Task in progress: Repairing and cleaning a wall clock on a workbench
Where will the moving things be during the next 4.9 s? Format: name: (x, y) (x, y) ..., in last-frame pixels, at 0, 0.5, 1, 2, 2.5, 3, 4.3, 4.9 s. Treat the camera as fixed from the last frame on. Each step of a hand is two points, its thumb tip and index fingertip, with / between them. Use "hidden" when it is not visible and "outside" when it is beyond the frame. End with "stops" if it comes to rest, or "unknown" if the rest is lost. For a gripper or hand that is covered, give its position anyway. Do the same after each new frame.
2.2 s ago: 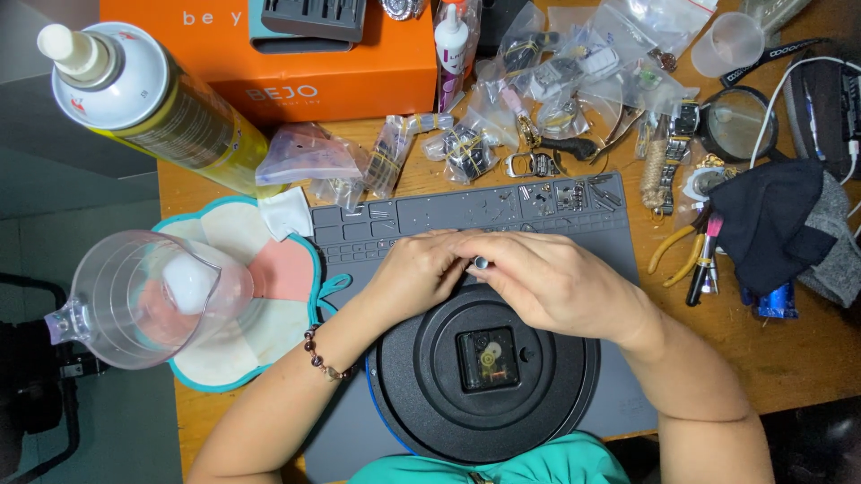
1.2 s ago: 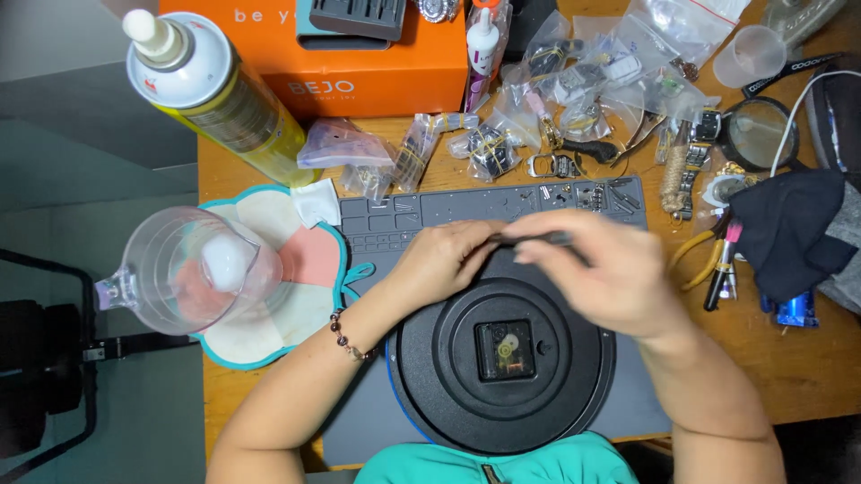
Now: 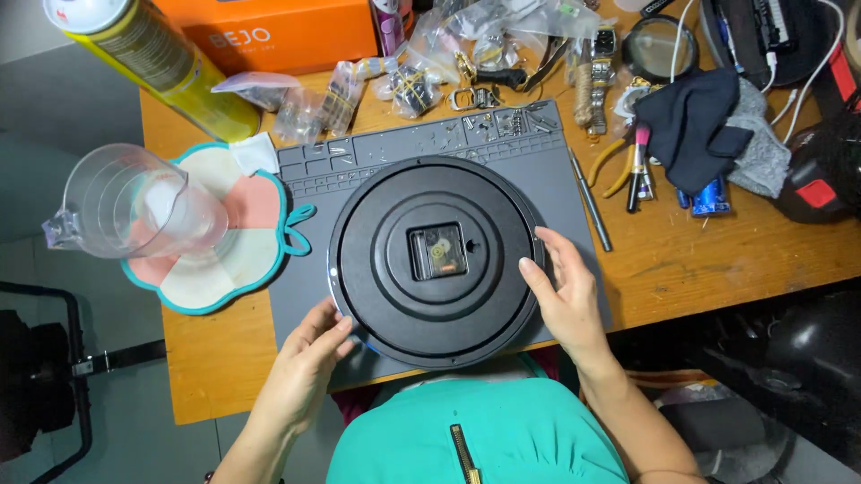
round blue-rimmed wall clock: (436, 261) (420, 165) (406, 163) (393, 173) (396, 176) (397, 169) (407, 176) (394, 176)
dark navy cleaning cloth: (691, 126) (691, 126) (673, 123) (451, 175) (466, 213) (474, 170) (463, 315) (786, 164)
left hand: (348, 320)/(358, 295) (299, 188)/(314, 160) (284, 157)/(305, 126) (284, 161)/(306, 142) (290, 163)/(308, 143) (288, 159)/(304, 135) (293, 167)/(308, 143) (295, 169)/(312, 137)
right hand: (525, 265)/(536, 232) (479, 272)/(499, 219) (681, 127)/(685, 129) (470, 165)/(434, 155) (478, 186)/(456, 196) (495, 163)/(476, 159) (491, 313)/(474, 318) (659, 186)/(660, 134)

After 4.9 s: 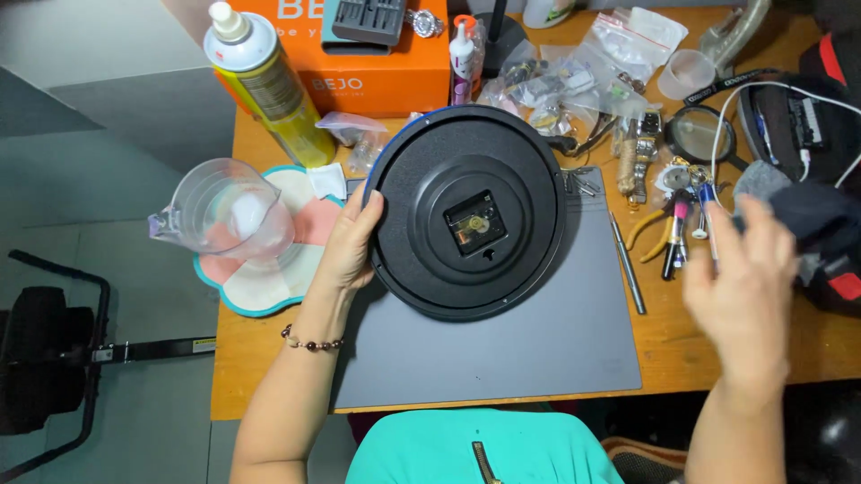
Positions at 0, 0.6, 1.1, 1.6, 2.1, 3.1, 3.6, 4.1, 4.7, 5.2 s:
round blue-rimmed wall clock: (465, 212) (759, 118) (644, 137) (523, 144) (557, 180) (542, 203) outside outside outside outside
left hand: (380, 195)/(394, 170) (496, 131)/(464, 65) (526, 201)/(522, 162) (404, 178)/(406, 135) (526, 149)/(507, 126) (429, 250)/(422, 214) (428, 253)/(422, 218) (429, 256)/(430, 233) (431, 262)/(434, 244) (428, 262)/(431, 244)
right hand: (704, 254)/(708, 208) (794, 232)/outside (707, 221)/(700, 179) (701, 174)/(716, 125) (655, 196)/(825, 54) (605, 209)/(629, 147) unknown

